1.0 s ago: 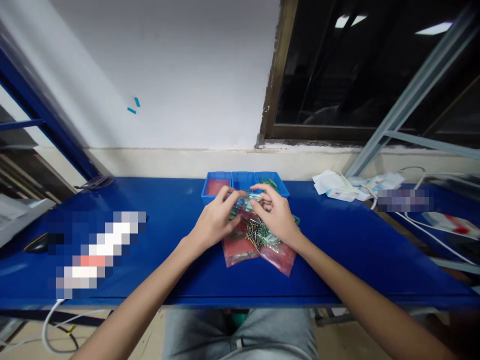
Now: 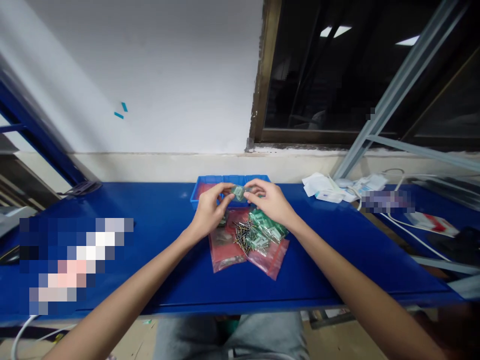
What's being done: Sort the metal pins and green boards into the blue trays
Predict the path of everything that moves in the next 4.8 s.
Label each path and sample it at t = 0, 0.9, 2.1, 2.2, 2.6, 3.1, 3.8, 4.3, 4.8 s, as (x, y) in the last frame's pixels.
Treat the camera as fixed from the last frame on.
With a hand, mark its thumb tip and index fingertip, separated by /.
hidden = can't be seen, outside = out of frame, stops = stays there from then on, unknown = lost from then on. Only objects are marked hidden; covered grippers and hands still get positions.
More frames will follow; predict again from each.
small clear bag of green boards: (238, 192) (258, 189) stops
left hand: (233, 194)/(236, 187) (226, 199)/(236, 195) (238, 220)/(240, 215) (239, 222)/(241, 220) (243, 223)/(242, 225) (236, 208)/(235, 208) (237, 208)/(238, 205) stops
right hand: (244, 194)/(244, 194) (266, 188)/(266, 191) (251, 209)/(243, 212) (249, 209)/(245, 212) (248, 209)/(244, 213) (244, 207)/(243, 212) stops

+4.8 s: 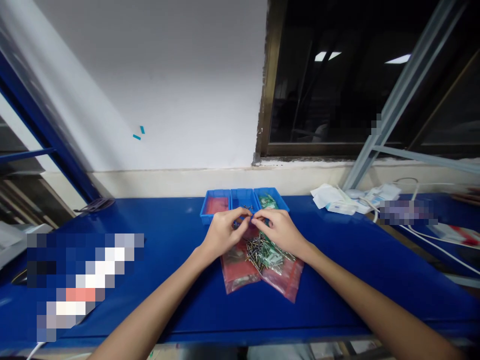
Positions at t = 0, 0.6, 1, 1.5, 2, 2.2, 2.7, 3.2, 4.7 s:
pink bag of small parts: (239, 265) (239, 265) (239, 265) (239, 265) (239, 265) (239, 265) (239, 265) (239, 265) (234, 238)
thin metal pin: (251, 217) (253, 216) (250, 220) (250, 221) (250, 219) (250, 202) (246, 207) stops
left hand: (250, 219)/(253, 219) (252, 217)/(254, 217) (248, 216)/(250, 208) (248, 227)/(247, 226) (253, 218)/(248, 218) (244, 214)/(242, 211) (241, 224)/(245, 224) (236, 222)/(240, 222) (223, 223)/(228, 210)
right hand: (254, 221)/(253, 224) (254, 219)/(253, 224) (255, 223)/(255, 231) (255, 222)/(256, 232) (252, 222)/(252, 228) (254, 206)/(254, 211) (260, 216)/(260, 221) (247, 238)/(245, 234) (244, 250)/(238, 241)

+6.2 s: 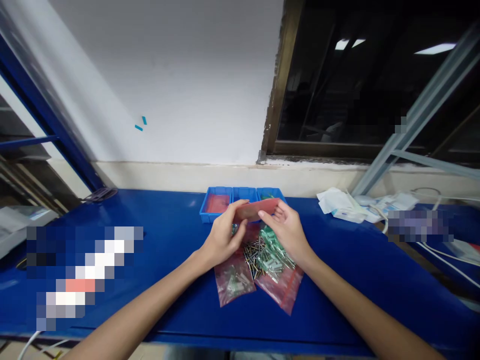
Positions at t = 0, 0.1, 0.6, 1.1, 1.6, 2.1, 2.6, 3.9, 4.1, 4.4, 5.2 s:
pink bag of small parts: (256, 210) (256, 211) (252, 215) (251, 212) (245, 213) (255, 207) (236, 193) (219, 204) stops
left hand: (245, 222)/(248, 201) (245, 220)/(242, 196) (238, 223)/(248, 208) (240, 219)/(250, 209) (243, 209)/(244, 215) (243, 218)/(239, 210) (237, 205)/(225, 188) (212, 200)/(214, 202) (213, 200)/(214, 201) (212, 204)/(214, 201) (217, 192)/(217, 188)
right hand: (260, 213)/(264, 202) (259, 213)/(260, 207) (253, 219)/(254, 209) (265, 213)/(251, 213) (262, 227)/(247, 210) (264, 212)/(257, 210) (236, 189)/(238, 176) (222, 200)/(219, 196) (223, 205)/(223, 203) (223, 205)/(222, 202) (237, 197)/(236, 194)

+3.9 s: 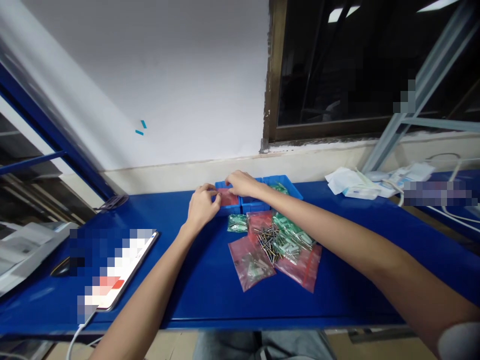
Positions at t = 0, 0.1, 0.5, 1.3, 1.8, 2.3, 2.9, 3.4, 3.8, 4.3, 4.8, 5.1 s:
left hand: (220, 194)/(222, 196) (221, 194)/(222, 195) (220, 198)/(221, 195) (224, 185)/(223, 181) (242, 207)/(242, 205) (238, 208)/(242, 205) (240, 211)/(244, 205) (250, 218)/(251, 214) (247, 213)/(249, 214) (251, 218)/(255, 214) (249, 215)/(252, 213) (256, 217)/(255, 215)
right hand: (230, 192)/(227, 189) (231, 198)/(231, 195) (231, 197)/(230, 195) (244, 187)/(243, 184) (256, 229)/(259, 231) (256, 224)/(258, 228) (258, 217)/(257, 222) (259, 207)/(259, 210) (257, 215)/(255, 217) (260, 217)/(260, 222) (257, 216)/(255, 220) (254, 217)/(251, 216)

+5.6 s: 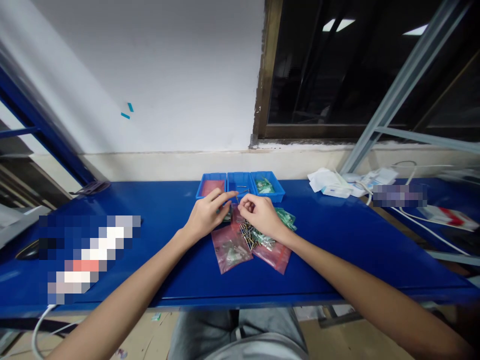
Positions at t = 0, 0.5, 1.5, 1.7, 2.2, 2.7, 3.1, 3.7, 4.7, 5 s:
small clear bag of green boards: (284, 218) (284, 218) (284, 218) (284, 218) (270, 210) (274, 208) (258, 200) (245, 191) (246, 195) (241, 192)
thin metal pin: (238, 201) (236, 199) (241, 188) (241, 188) (241, 188) (241, 188) (241, 188) hidden hidden hidden
left hand: (231, 203)/(237, 195) (232, 201)/(235, 199) (236, 214)/(239, 212) (238, 216)/(241, 217) (233, 202)/(239, 192) (227, 201)/(234, 194) (234, 208)/(240, 195) (237, 193)/(241, 192) (236, 200)/(242, 190) (238, 195)/(235, 183)
right hand: (240, 208)/(241, 212) (241, 201)/(238, 203) (263, 201)/(261, 203) (269, 201)/(267, 200) (271, 218)/(274, 210) (273, 202)/(276, 206) (258, 188)/(260, 185) (248, 196)/(245, 191) (248, 195)/(245, 188) (247, 196)/(246, 192)

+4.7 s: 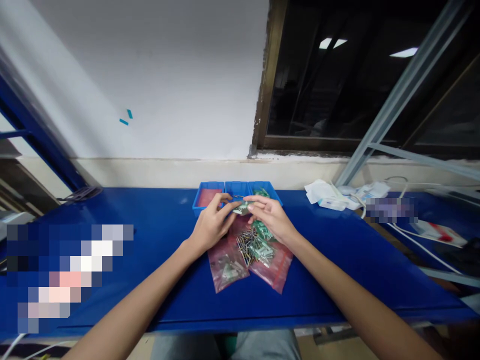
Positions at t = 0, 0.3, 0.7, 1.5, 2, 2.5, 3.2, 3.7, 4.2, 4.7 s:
small clear bag of green boards: (242, 208) (238, 205) (263, 191) (260, 196) stops
left hand: (232, 212)/(238, 202) (234, 208)/(232, 195) (235, 210)/(244, 206) (230, 217)/(232, 217) (230, 221)/(234, 216) (229, 217)/(237, 212) (234, 233)/(236, 230) (229, 226)/(231, 230) (235, 215)/(236, 216) (235, 219)/(238, 215)
right hand: (244, 208)/(241, 200) (244, 209)/(242, 204) (268, 188)/(267, 194) (267, 195)/(263, 194) (246, 221)/(247, 224) (246, 223)/(247, 224) (241, 227)/(243, 227) (241, 224)/(241, 225) (242, 219)/(242, 224) (241, 216)/(243, 225)

